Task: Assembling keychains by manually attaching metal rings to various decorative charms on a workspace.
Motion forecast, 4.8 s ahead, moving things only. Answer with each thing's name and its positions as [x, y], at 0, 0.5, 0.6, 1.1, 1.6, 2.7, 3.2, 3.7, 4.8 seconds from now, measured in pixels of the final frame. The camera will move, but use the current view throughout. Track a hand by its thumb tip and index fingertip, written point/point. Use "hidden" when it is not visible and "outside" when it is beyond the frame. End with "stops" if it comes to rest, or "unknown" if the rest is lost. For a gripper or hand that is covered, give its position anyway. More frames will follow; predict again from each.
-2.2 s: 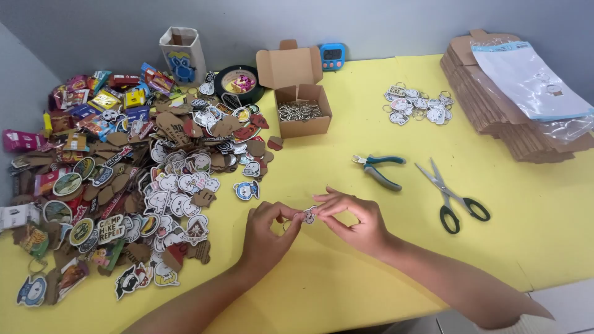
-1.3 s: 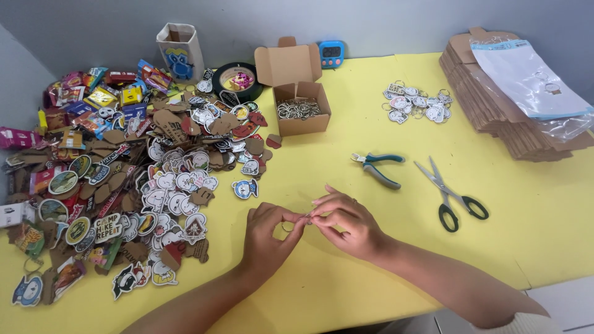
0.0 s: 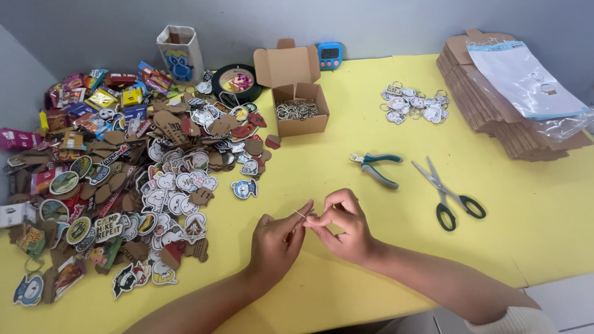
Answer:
white cartoon charm: [301, 215] [300, 218] [301, 218] [302, 216] [304, 216] [284, 201] [283, 199] [284, 199] [301, 212]
metal key ring with short chain: [288, 223] [288, 223] [288, 223] [288, 223] [288, 223] [288, 223] [288, 223] [289, 224] [314, 214]
left hand: [299, 224]/[310, 206] [299, 225]/[311, 209] [300, 226]/[311, 208] [300, 224]/[310, 207] [300, 224]/[310, 208] [287, 204]/[289, 207] [287, 204]/[286, 204] [287, 204]/[286, 203] [301, 218]/[298, 212]
right hand: [309, 221]/[321, 226] [307, 227]/[314, 231] [307, 228]/[316, 233] [306, 224]/[316, 227] [304, 222]/[312, 224] [319, 211]/[309, 203] [306, 224]/[305, 215] [303, 225]/[302, 220] [316, 206]/[318, 202]

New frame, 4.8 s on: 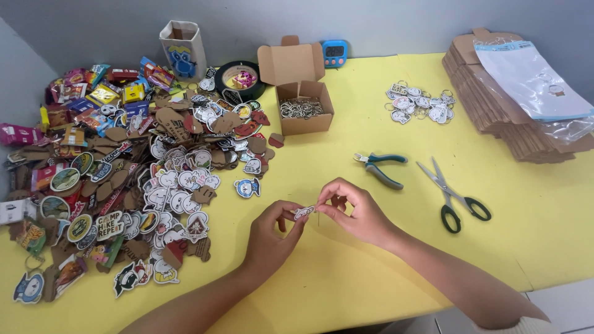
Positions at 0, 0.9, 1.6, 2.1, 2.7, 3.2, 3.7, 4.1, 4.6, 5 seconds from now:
white cartoon charm: [303, 212] hidden [283, 224] [281, 223] [279, 214] [305, 213] [305, 213] [306, 213] [308, 214] [311, 216]
left hand: [304, 218]/[301, 212] [289, 223]/[288, 227] [307, 217]/[307, 225] [303, 215]/[302, 221] [278, 232]/[290, 211] [304, 217]/[303, 217] [305, 219]/[303, 216] [306, 219]/[302, 218] [306, 221]/[308, 218] [307, 224]/[310, 218]
right hand: [319, 206]/[321, 203] [319, 219]/[336, 221] [310, 223]/[312, 208] [310, 218]/[309, 216] [318, 209]/[318, 211] [317, 210]/[318, 210] [316, 211]/[317, 212] [314, 210]/[316, 211] [315, 212]/[317, 214] [317, 216]/[319, 216]

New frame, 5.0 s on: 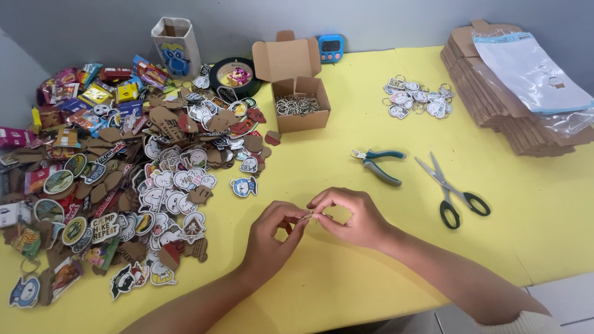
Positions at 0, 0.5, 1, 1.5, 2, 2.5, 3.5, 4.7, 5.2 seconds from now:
white cartoon charm: [307, 215] [305, 214] [305, 215] [293, 220] stops
metal key ring with short chain: [314, 213] [316, 216] [316, 217] [316, 216] [308, 217] [306, 225] [309, 220] [298, 220] [299, 225]
teal and gray pliers: [376, 161] [376, 161] [376, 161] [376, 161] [376, 161] [376, 161] [376, 161] [323, 215] [323, 212]
left hand: [304, 222]/[307, 217] [304, 219]/[306, 216] [304, 221]/[306, 218] [298, 216]/[300, 205] [302, 217]/[306, 216] [303, 221]/[304, 218] [305, 222]/[306, 221] [292, 214]/[293, 216] [296, 218]/[297, 220]
right hand: [315, 214]/[317, 214] [317, 211]/[322, 212] [319, 212]/[329, 214] [317, 212]/[319, 212] [310, 212]/[313, 217] [311, 216]/[310, 215] [312, 217]/[312, 219] [320, 222]/[319, 199] [321, 219]/[322, 200]

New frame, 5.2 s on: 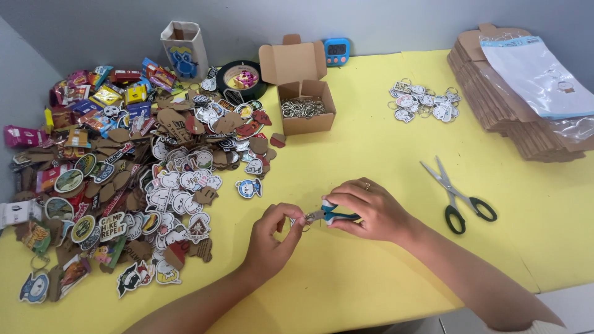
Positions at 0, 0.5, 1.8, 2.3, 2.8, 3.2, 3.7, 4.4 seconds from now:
metal key ring with short chain: [304, 226] [308, 234] [317, 226] [323, 209] [319, 226] [318, 232] [317, 225] [317, 222]
teal and gray pliers: [329, 214] [333, 219] [376, 161] stops
left hand: [301, 220]/[303, 221] [306, 229]/[308, 233] [309, 229]/[315, 226] [309, 230]/[323, 210] [311, 226]/[319, 222] [313, 232]/[320, 232] [314, 226]/[316, 227] [316, 230]/[313, 213]
right hand: [327, 222]/[327, 202] [334, 222]/[332, 203] [316, 230]/[314, 225] [324, 214]/[318, 212] [317, 226]/[320, 231] [318, 237]/[323, 238] [320, 229]/[325, 226] [320, 227]/[323, 228]

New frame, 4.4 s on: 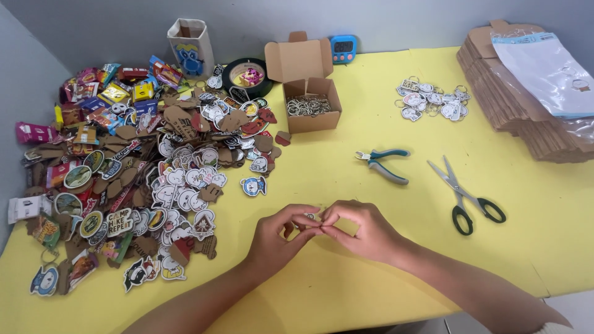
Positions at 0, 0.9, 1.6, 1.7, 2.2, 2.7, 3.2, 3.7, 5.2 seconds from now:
metal key ring with short chain: [320, 223] [321, 229] [331, 217] [331, 217] [329, 231] [332, 230] [330, 218] hidden [329, 219]
left hand: [319, 230]/[316, 213] [316, 226]/[317, 220] [302, 222]/[301, 203] [304, 220]/[307, 207] [315, 226]/[313, 221] [316, 227]/[314, 222] [317, 221]/[313, 215] [320, 228]/[316, 220] [315, 224]/[314, 218]
right hand: [323, 228]/[326, 228] [321, 227]/[322, 229] [333, 215]/[329, 217] [333, 214]/[328, 218] [327, 224]/[329, 223] [326, 223]/[330, 221] [329, 217]/[335, 216] [329, 219]/[335, 223] [321, 224]/[324, 223]

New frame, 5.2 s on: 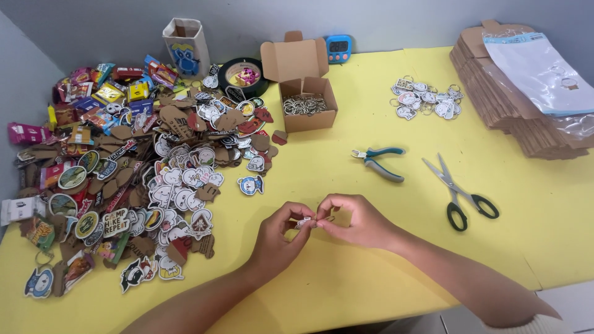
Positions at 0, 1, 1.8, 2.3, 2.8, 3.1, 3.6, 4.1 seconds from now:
white cartoon charm: [304, 222] [314, 224] [317, 233] [318, 238] [319, 235] [314, 229] [299, 221] [314, 223]
left hand: [313, 223]/[312, 217] [320, 236]/[311, 224] [324, 240]/[321, 232] [327, 245]/[318, 238] [324, 245]/[317, 235] [320, 235]/[313, 231] [306, 223]/[316, 219] [316, 228]/[318, 223]
right hand: [319, 222]/[321, 222] [325, 220]/[329, 220] [329, 234]/[343, 234] [324, 236]/[327, 234] [327, 235]/[330, 235] [328, 228]/[325, 230] [326, 216]/[339, 197] [321, 221]/[330, 205]

